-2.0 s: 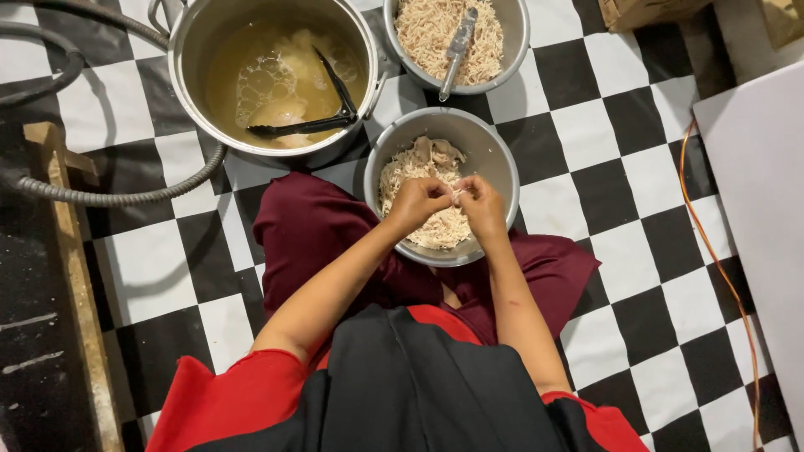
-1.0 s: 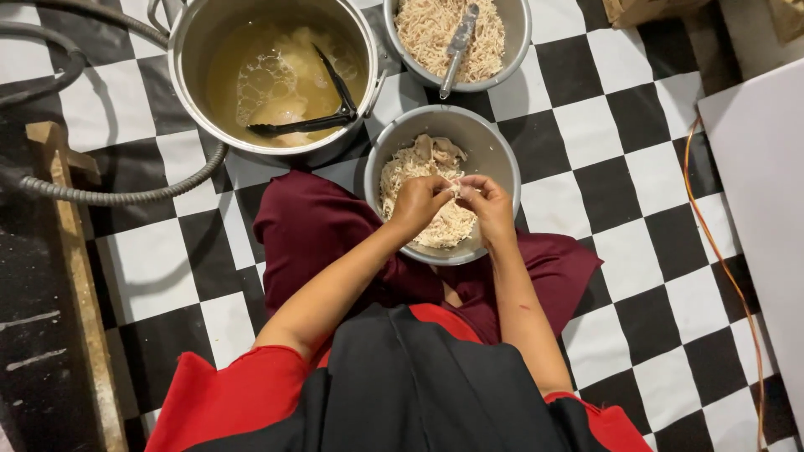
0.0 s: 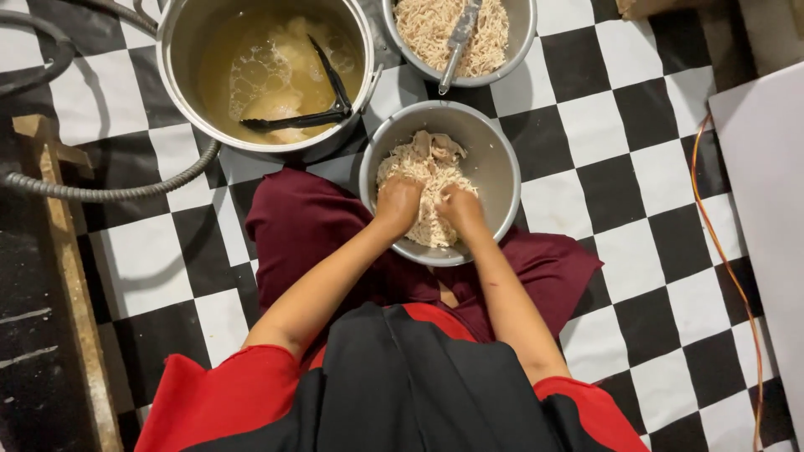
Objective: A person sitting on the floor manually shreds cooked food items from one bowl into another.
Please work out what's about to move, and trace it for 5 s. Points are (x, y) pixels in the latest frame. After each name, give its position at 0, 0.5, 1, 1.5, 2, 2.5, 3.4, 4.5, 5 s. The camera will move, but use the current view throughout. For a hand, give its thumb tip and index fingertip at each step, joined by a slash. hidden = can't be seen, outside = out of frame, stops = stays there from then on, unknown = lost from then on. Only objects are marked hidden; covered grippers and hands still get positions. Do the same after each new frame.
left hand: (420, 193)/(418, 193) (441, 206)/(439, 199) (441, 195)/(440, 188) (442, 193)/(439, 188) (443, 191)/(444, 189) (446, 196)/(443, 179) (445, 193)/(448, 183) (455, 202)/(448, 197) (455, 203)/(455, 170)
right hand: (438, 209)/(443, 197) (445, 209)/(447, 186) (451, 202)/(449, 194) (452, 195)/(455, 185) (446, 195)/(454, 181) (455, 196)/(467, 177) (467, 194)/(472, 183) (459, 198)/(468, 188) (456, 201)/(460, 189)

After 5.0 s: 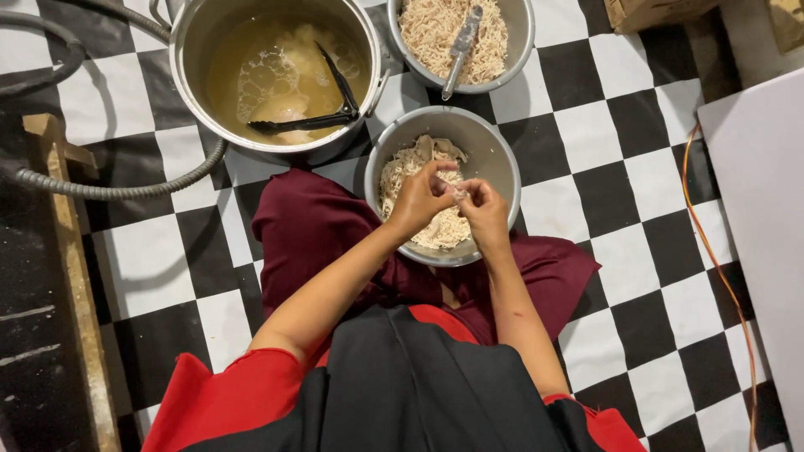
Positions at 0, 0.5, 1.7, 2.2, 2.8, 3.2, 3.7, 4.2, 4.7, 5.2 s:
small piece of cooked chicken: (457, 192) (459, 182) (467, 189) (484, 190) (469, 206) (458, 196) (457, 201) (455, 198) (480, 191) (461, 193)
left hand: (458, 200)/(458, 168) (444, 185)/(449, 170) (458, 197)/(455, 191) (450, 199)/(441, 188) (438, 208)/(451, 182) (445, 202)/(450, 165) (451, 206)/(450, 202) (448, 202)/(448, 200) (453, 207)/(460, 177) (449, 194)/(444, 163)
right hand: (458, 198)/(462, 187) (470, 193)/(471, 184) (478, 198)/(478, 188) (485, 190)/(489, 184) (469, 212)/(467, 199) (465, 203)/(463, 190) (461, 207)/(465, 187) (460, 201)/(459, 190) (481, 188)/(483, 185) (463, 193)/(466, 181)

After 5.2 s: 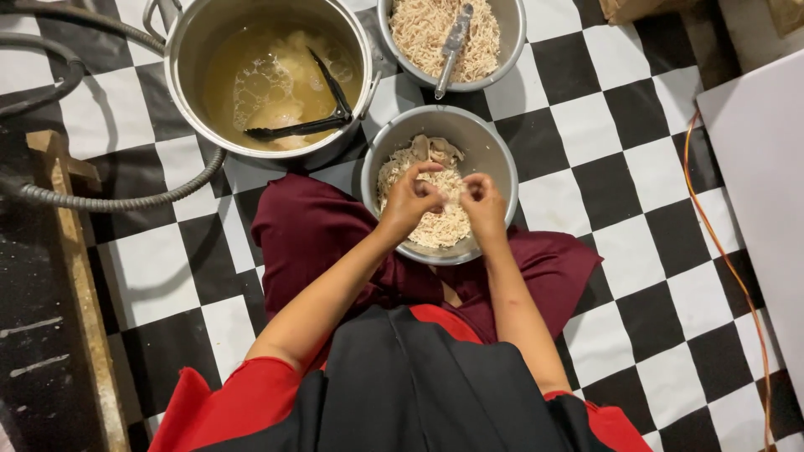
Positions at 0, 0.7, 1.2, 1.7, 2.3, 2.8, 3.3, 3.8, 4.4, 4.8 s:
left hand: (445, 197)/(439, 166) (449, 200)/(447, 196) (444, 199)/(443, 197) (445, 205)/(438, 173) (451, 206)/(448, 199) (446, 196)/(446, 194) stops

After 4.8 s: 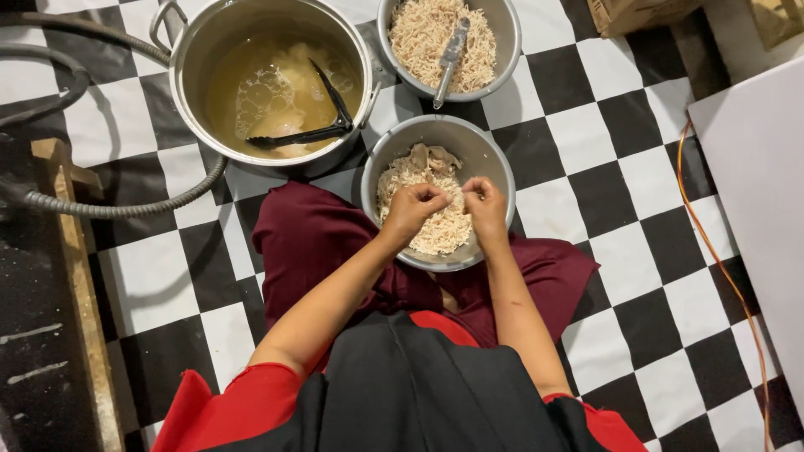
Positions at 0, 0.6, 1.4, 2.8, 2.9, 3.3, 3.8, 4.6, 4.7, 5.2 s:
left hand: (452, 203)/(449, 199) (448, 203)/(448, 198) (440, 197)/(446, 191) (450, 205)/(446, 177) (448, 205)/(447, 178) (451, 210)/(453, 188) (450, 208)/(450, 182) (449, 206)/(449, 172) (449, 208)/(451, 177) (452, 200)/(454, 189)
right hand: (465, 201)/(464, 190) (464, 197)/(461, 189) (457, 190)/(458, 181) (449, 205)/(460, 193) (451, 206)/(461, 194) (463, 204)/(461, 195) (455, 206)/(455, 197) (452, 209)/(453, 197) (455, 207)/(453, 197) (464, 202)/(461, 195)

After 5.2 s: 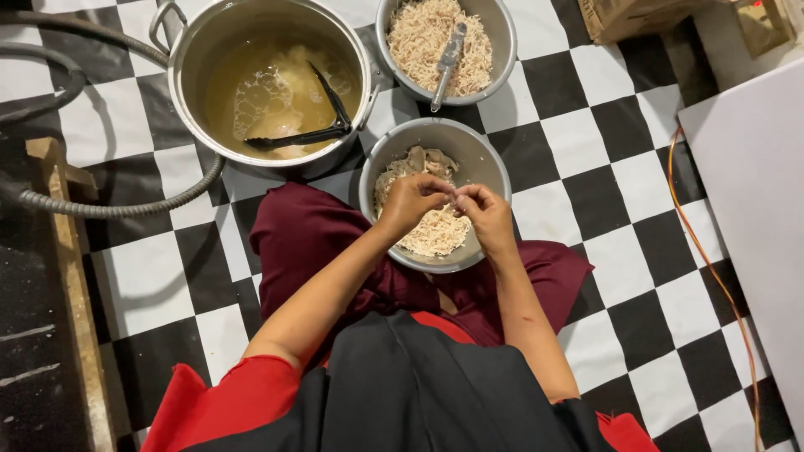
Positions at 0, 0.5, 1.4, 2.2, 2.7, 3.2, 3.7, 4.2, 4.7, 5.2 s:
large floppy piece of cooked chicken: (428, 161) (428, 161) (428, 161) (428, 161) (428, 161) (439, 159) (469, 139) (476, 132) (488, 143) (481, 156)
left hand: (448, 198)/(449, 187) (447, 201)/(451, 167) (414, 184)/(412, 181) (411, 211)/(410, 209) (430, 203)/(424, 199) (426, 223)/(428, 210) (415, 181)/(413, 185) (444, 182)/(447, 180) (446, 179)/(446, 172) (415, 167)/(414, 169)
right hand: (460, 200)/(456, 193) (454, 203)/(456, 184) (439, 219)/(438, 219) (451, 220)/(450, 214) (449, 206)/(454, 203) (450, 183)/(449, 175) (503, 173)/(494, 166) (509, 179)/(499, 172) (516, 181)/(506, 174) (506, 180)/(498, 172)

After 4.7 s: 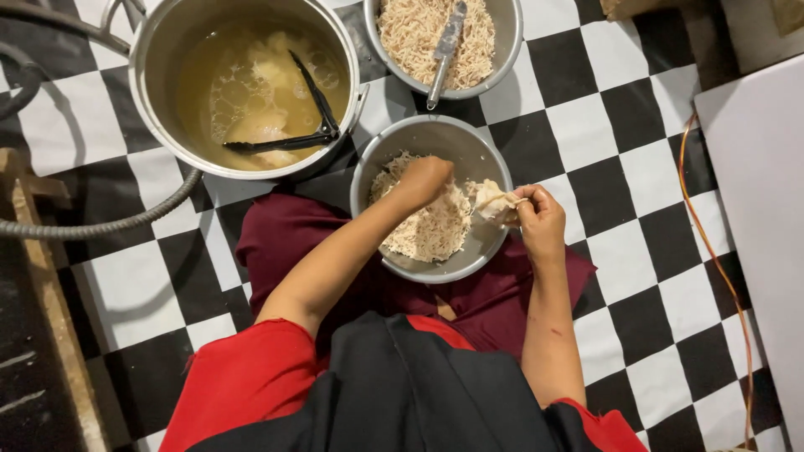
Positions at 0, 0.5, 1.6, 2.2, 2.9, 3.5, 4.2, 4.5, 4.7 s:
metal kitchen knife: (445, 54) (445, 54) (445, 54) (445, 54) (442, 69) (460, 182) (455, 247) (468, 232) (463, 228)
large floppy piece of cooked chicken: (494, 202) (484, 201) (428, 212) (430, 202) (393, 198) (402, 199) (417, 242) (427, 226) (443, 228)
left hand: (444, 188)/(444, 180) (411, 177)/(410, 179) (415, 211)/(418, 205) (413, 177)/(419, 170) (415, 190)/(412, 192) (416, 191)/(420, 179) (437, 214)/(435, 209) (442, 218)/(439, 198) (458, 226)/(448, 213)
right hand: (522, 207)/(511, 199) (510, 203)/(501, 193) (441, 215)/(433, 207) (452, 214)/(457, 200) (440, 82)/(454, 55) (465, 177)/(458, 160) (443, 232)/(446, 205) (448, 238)/(465, 205) (457, 237)/(465, 202)

